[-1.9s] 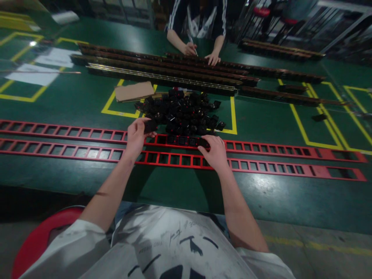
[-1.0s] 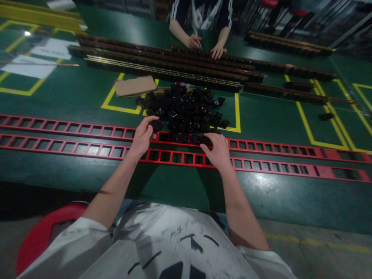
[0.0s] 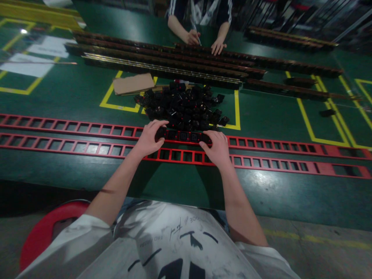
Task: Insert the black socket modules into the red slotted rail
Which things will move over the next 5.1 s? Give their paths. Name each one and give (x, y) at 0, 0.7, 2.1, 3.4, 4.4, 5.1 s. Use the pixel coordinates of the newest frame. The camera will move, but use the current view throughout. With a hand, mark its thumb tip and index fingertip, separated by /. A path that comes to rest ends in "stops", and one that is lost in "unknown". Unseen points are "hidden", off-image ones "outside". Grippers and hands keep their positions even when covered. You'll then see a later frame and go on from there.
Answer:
left hand: (161, 138)/(169, 124) (161, 139)/(170, 129) (179, 136)/(178, 130) (178, 142)/(177, 131) (181, 134)/(182, 125) (187, 141)/(189, 133)

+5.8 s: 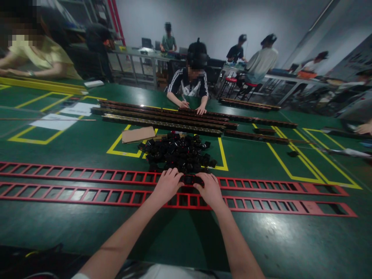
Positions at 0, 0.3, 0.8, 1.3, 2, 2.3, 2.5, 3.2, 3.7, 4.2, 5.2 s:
left hand: (181, 182)/(183, 175) (182, 183)/(182, 175) (181, 183)/(183, 176) (178, 175)/(179, 172) (171, 165)/(172, 152) (171, 182)/(169, 172) (172, 182)/(169, 173) stops
right hand: (196, 182)/(194, 176) (196, 183)/(195, 176) (196, 183)/(194, 175) (190, 181)/(187, 177) stops

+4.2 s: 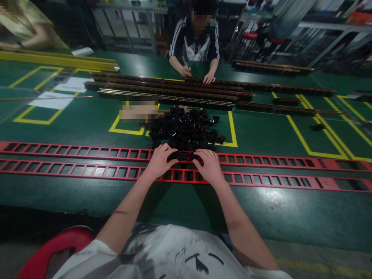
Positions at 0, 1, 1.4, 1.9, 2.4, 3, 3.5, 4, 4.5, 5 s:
black socket module: hidden hidden hidden hidden (160, 143) (166, 157) (162, 151) (171, 157) stops
left hand: (176, 159)/(177, 151) (177, 159)/(177, 151) (176, 159)/(177, 151) (157, 147)/(161, 140) (154, 140)/(158, 135) (175, 155)/(171, 148) (168, 154)/(169, 143) (175, 158)/(178, 149) stops
right hand: (195, 159)/(192, 154) (194, 159)/(192, 154) (194, 159)/(192, 154) (193, 162)/(191, 153) (196, 160)/(193, 150) (204, 161)/(201, 152) stops

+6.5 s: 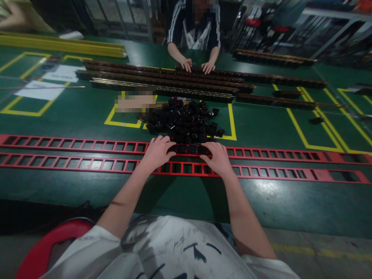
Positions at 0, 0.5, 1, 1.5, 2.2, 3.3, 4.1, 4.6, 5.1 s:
left hand: (175, 151)/(176, 144) (175, 152)/(176, 144) (158, 155)/(158, 143) (160, 154)/(161, 144) (170, 155)/(169, 144) (171, 151)/(169, 141) (170, 136)/(173, 134) (160, 134)/(164, 131) (168, 144)/(166, 140)
right hand: (202, 154)/(200, 145) (202, 153)/(200, 145) (201, 154)/(200, 144) (220, 153)/(218, 145) (224, 153)/(221, 148) (218, 152)/(217, 147) (200, 145)/(198, 147) stops

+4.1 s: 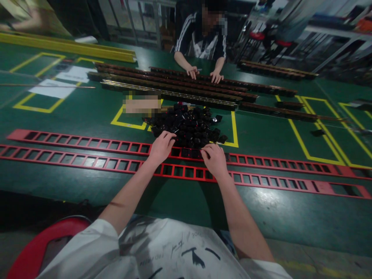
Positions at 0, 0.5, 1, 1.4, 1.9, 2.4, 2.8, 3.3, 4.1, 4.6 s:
black socket module: hidden (169, 139) (167, 145) (171, 148) (172, 150) (173, 151) stops
left hand: (173, 139)/(177, 137) (164, 137)/(168, 134) (171, 147)/(170, 142) (176, 152)/(175, 144) (176, 154)/(178, 144) (177, 155)/(180, 145) (177, 155)/(180, 145) (177, 156)/(181, 146) (178, 156)/(180, 147) (177, 153)/(180, 147)

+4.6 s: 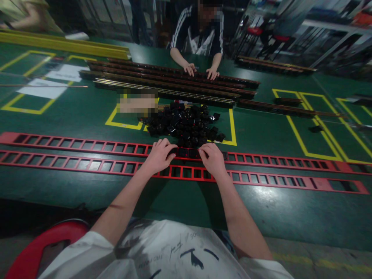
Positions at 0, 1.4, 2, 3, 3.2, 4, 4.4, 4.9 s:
left hand: (174, 153)/(177, 147) (158, 155)/(155, 146) (161, 156)/(157, 146) (161, 156)/(156, 146) (160, 156)/(156, 147) (165, 154)/(161, 146) (171, 157)/(166, 147) (171, 156)/(166, 147)

